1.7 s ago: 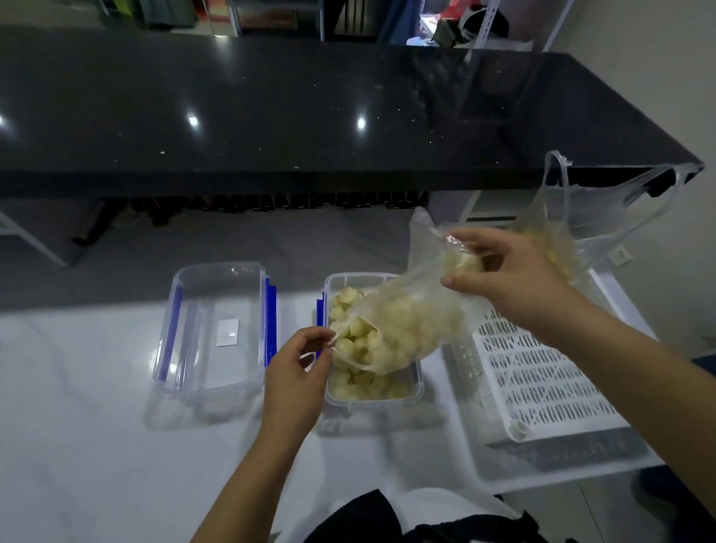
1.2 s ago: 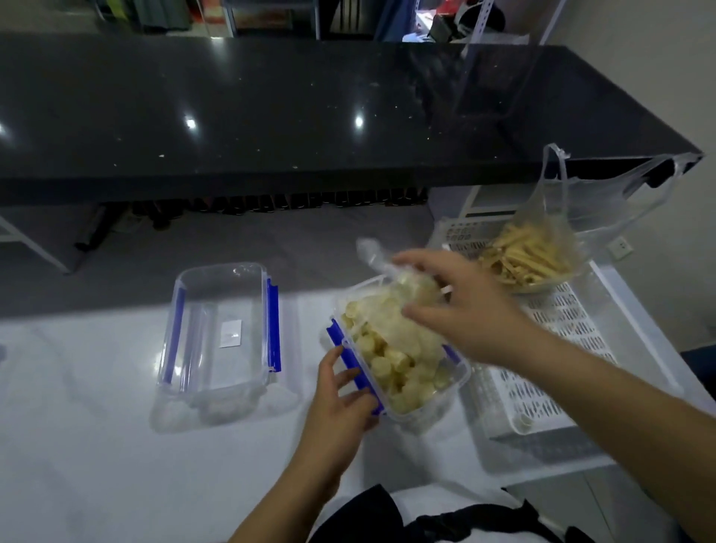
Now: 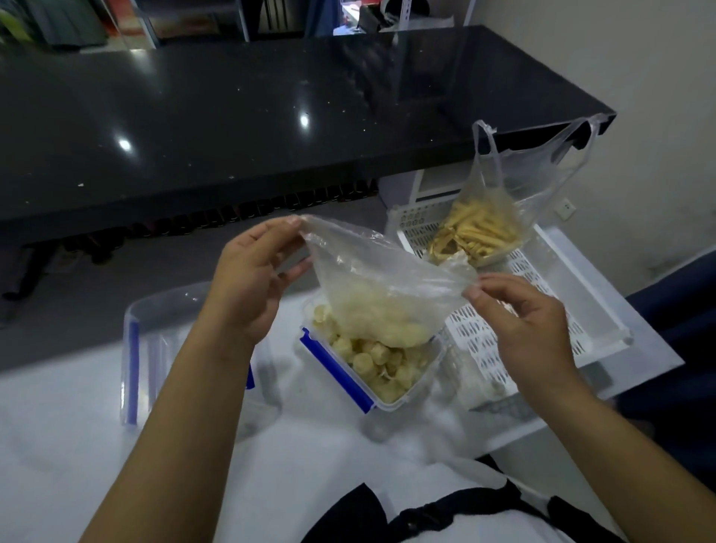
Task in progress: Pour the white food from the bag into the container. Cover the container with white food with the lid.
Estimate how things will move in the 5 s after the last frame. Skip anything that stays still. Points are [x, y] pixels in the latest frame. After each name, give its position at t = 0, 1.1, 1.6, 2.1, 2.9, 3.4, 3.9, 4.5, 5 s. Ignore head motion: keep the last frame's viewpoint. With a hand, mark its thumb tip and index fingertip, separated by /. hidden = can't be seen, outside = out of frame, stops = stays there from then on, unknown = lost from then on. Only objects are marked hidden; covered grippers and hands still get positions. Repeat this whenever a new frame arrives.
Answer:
clear plastic bag for white food: [378, 286] [342, 324] [339, 294] [338, 277] [364, 251] [515, 321] [553, 331] [527, 319] [527, 319]
clear container with blue clips: [375, 353] [357, 389] [349, 380] stops
left hand: [296, 226]/[308, 222] [323, 419]/[259, 355] [273, 320]/[278, 317] [278, 316]/[285, 309] [266, 293]/[263, 274] [434, 332]/[443, 305] [534, 363]/[517, 313] [551, 357]/[511, 316] [324, 473]/[252, 448]
right hand: [465, 293]/[466, 286] [406, 339]/[412, 305] [402, 290]/[402, 292] [402, 296]/[399, 294] [442, 288]/[442, 278] [592, 293]/[590, 301] [612, 313]/[613, 306] [593, 314]/[547, 282] [425, 440]/[378, 372]

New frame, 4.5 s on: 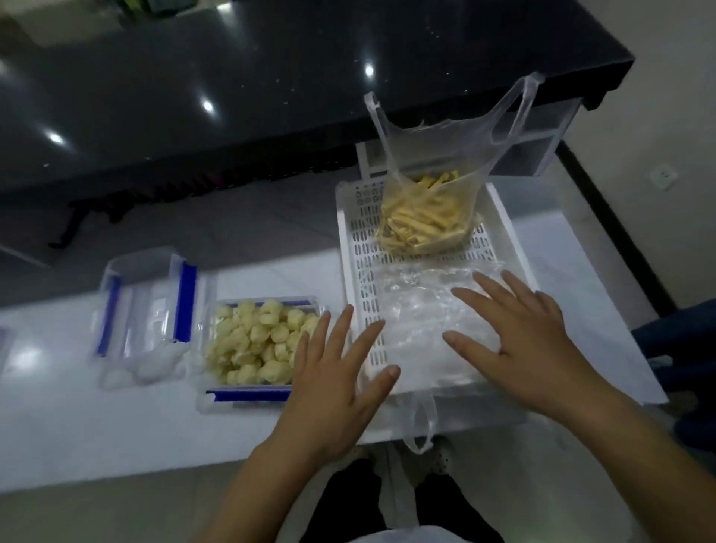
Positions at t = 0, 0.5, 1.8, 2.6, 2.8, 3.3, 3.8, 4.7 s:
clear container with blue clips: [145, 308] [145, 308] [145, 308] [145, 308] [145, 308] [145, 308] [145, 308] [100, 315]
clear lid with blue rim: hidden outside outside outside outside outside [13, 427] [40, 430]
left hand: [389, 369]/[381, 318] [158, 428]/[127, 396] outside [125, 453]/[54, 355] [135, 438]/[112, 351] [161, 403]/[150, 352] [152, 379]/[168, 342] [120, 330]/[82, 308]
right hand: [447, 330]/[445, 283] [198, 424]/[198, 356] [85, 460]/[88, 415] [134, 369]/[146, 327] [208, 360]/[213, 313] [137, 455]/[178, 304] [147, 441]/[187, 294] [219, 431]/[231, 290]

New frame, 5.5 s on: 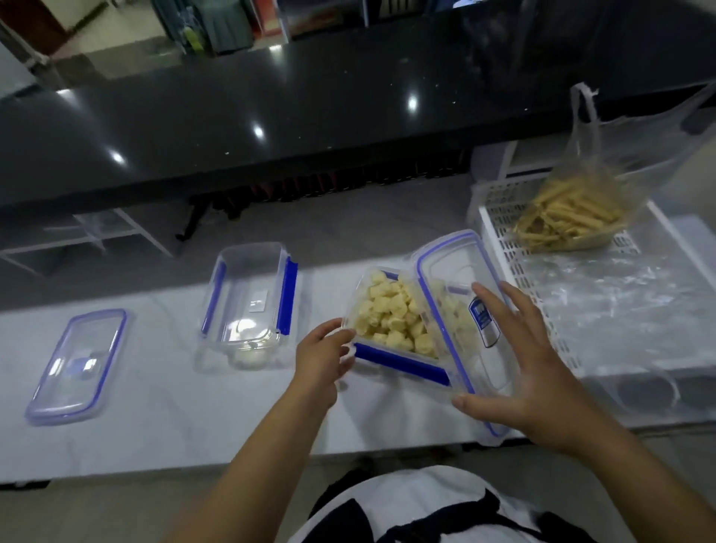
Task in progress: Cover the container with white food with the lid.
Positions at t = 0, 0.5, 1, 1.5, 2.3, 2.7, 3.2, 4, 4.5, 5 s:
clear container with blue clips: [403, 325] [402, 333] [398, 338] [374, 355] [377, 355] [370, 356] [371, 354] [371, 354] [376, 351] [383, 356]
clear lid with blue rim: [472, 330] [447, 374] [403, 328] [369, 353] [436, 340] [404, 351] [372, 347] [369, 344] [376, 343] [383, 347]
left hand: [352, 330]/[348, 319] [350, 289]/[354, 282] [358, 349]/[350, 323] [334, 350]/[329, 324] [321, 361]/[320, 331] [320, 359]/[316, 330] [321, 360]/[316, 331] [325, 349]/[318, 317] [344, 351]/[329, 305] [340, 350]/[327, 309]
right hand: [455, 409]/[474, 286] [410, 440]/[446, 331] [372, 377]/[397, 297] [333, 404]/[367, 321] [383, 384]/[424, 318] [354, 388]/[393, 324] [323, 385]/[368, 325] [335, 364]/[360, 321] [362, 379]/[370, 325] [413, 348]/[427, 326]

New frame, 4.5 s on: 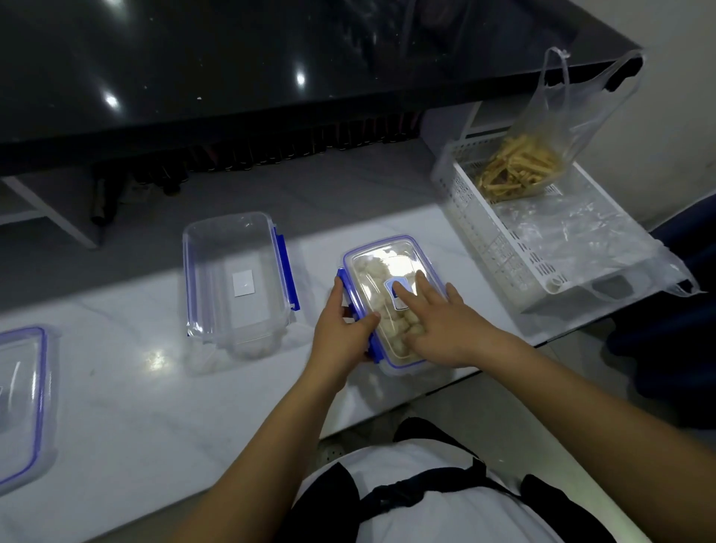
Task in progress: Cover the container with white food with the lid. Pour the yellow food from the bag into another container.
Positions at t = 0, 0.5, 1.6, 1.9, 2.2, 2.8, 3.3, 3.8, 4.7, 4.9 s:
clear container with blue clips: [394, 308] [401, 311] [413, 279] [424, 259] [444, 241] [451, 241] stops
clear lid with blue rim: [397, 299] [401, 302] [413, 270] [424, 249] [445, 230] stops
plastic bag of yellow sticks: [528, 157] [528, 157] [528, 157] [528, 157] [528, 157] [528, 157] [535, 153] [559, 127] [401, 198] [342, 199]
left hand: [376, 311]/[346, 270] [375, 311]/[343, 274] [432, 333]/[378, 266] [443, 306]/[404, 248] [457, 285]/[419, 227] [507, 133]/[507, 77] [606, 54]/[587, 44] [602, 48]/[590, 9] outside outside
right hand: [404, 332]/[395, 281] [440, 294]/[437, 275] [453, 318]/[439, 256] [465, 293]/[452, 248] [475, 276]/[476, 232] [627, 75]/[650, 70] [597, 68]/[598, 62] [641, 3]/[649, 8] [503, 151]/[473, 132] [420, 231]/[374, 240]

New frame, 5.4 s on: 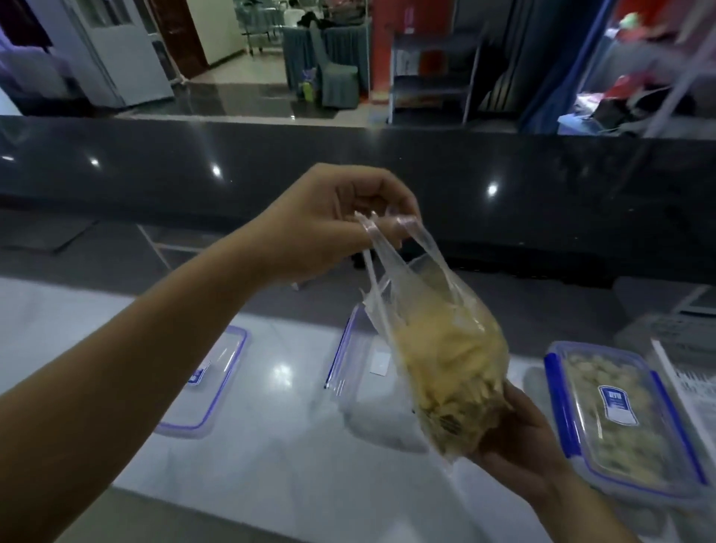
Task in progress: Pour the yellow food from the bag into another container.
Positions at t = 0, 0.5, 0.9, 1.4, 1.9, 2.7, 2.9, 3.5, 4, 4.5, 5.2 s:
plastic bag of yellow sticks: [445, 353] [459, 392] [468, 409] [460, 391] [470, 380] [469, 368] [470, 374] [473, 371] [478, 363] stops
left hand: [406, 234]/[417, 224] [359, 263]/[371, 252] [346, 306]/[355, 299] [329, 315]/[334, 311] [336, 319]/[342, 316] [347, 319]/[350, 319] [349, 318]/[351, 318] [350, 329]/[356, 330] [353, 330]/[353, 333] [356, 326]/[357, 331] [355, 327]/[364, 328]
right hand: [468, 377]/[430, 374] [476, 410]/[463, 389] [483, 407]/[484, 397] [469, 382]/[479, 373] [487, 372]/[498, 360] [496, 355]/[504, 348] [504, 361]/[510, 356] [502, 351]/[513, 342] [510, 341]/[522, 333] [506, 341]/[513, 334] [493, 335]/[502, 322]

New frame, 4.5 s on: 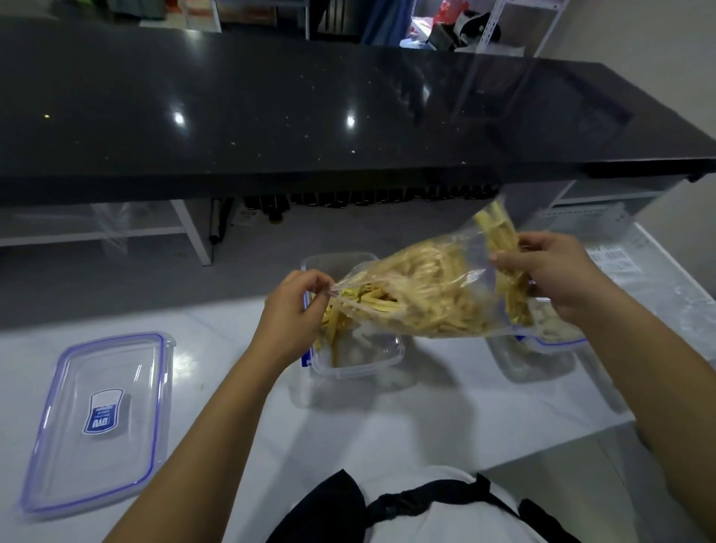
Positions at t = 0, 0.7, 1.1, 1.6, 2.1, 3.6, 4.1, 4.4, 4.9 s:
plastic bag of yellow sticks: [436, 284] [433, 284] [427, 282] [433, 276] [432, 275] [417, 278] [416, 282] [414, 292] [413, 275]
left hand: [328, 287]/[337, 291] [325, 287]/[338, 286] [320, 290]/[334, 290] [320, 291]/[337, 289] [321, 288]/[337, 287] [306, 297]/[317, 293] [297, 304]/[305, 301] [294, 304]/[302, 301] [303, 309]/[311, 308]
right hand: [487, 259]/[490, 251] [475, 256]/[480, 242] [479, 251]/[485, 237] [486, 238]/[493, 225] [480, 242]/[487, 229] [458, 233]/[463, 215] [464, 257]/[454, 235] [476, 264]/[456, 249] [465, 215]/[463, 208]

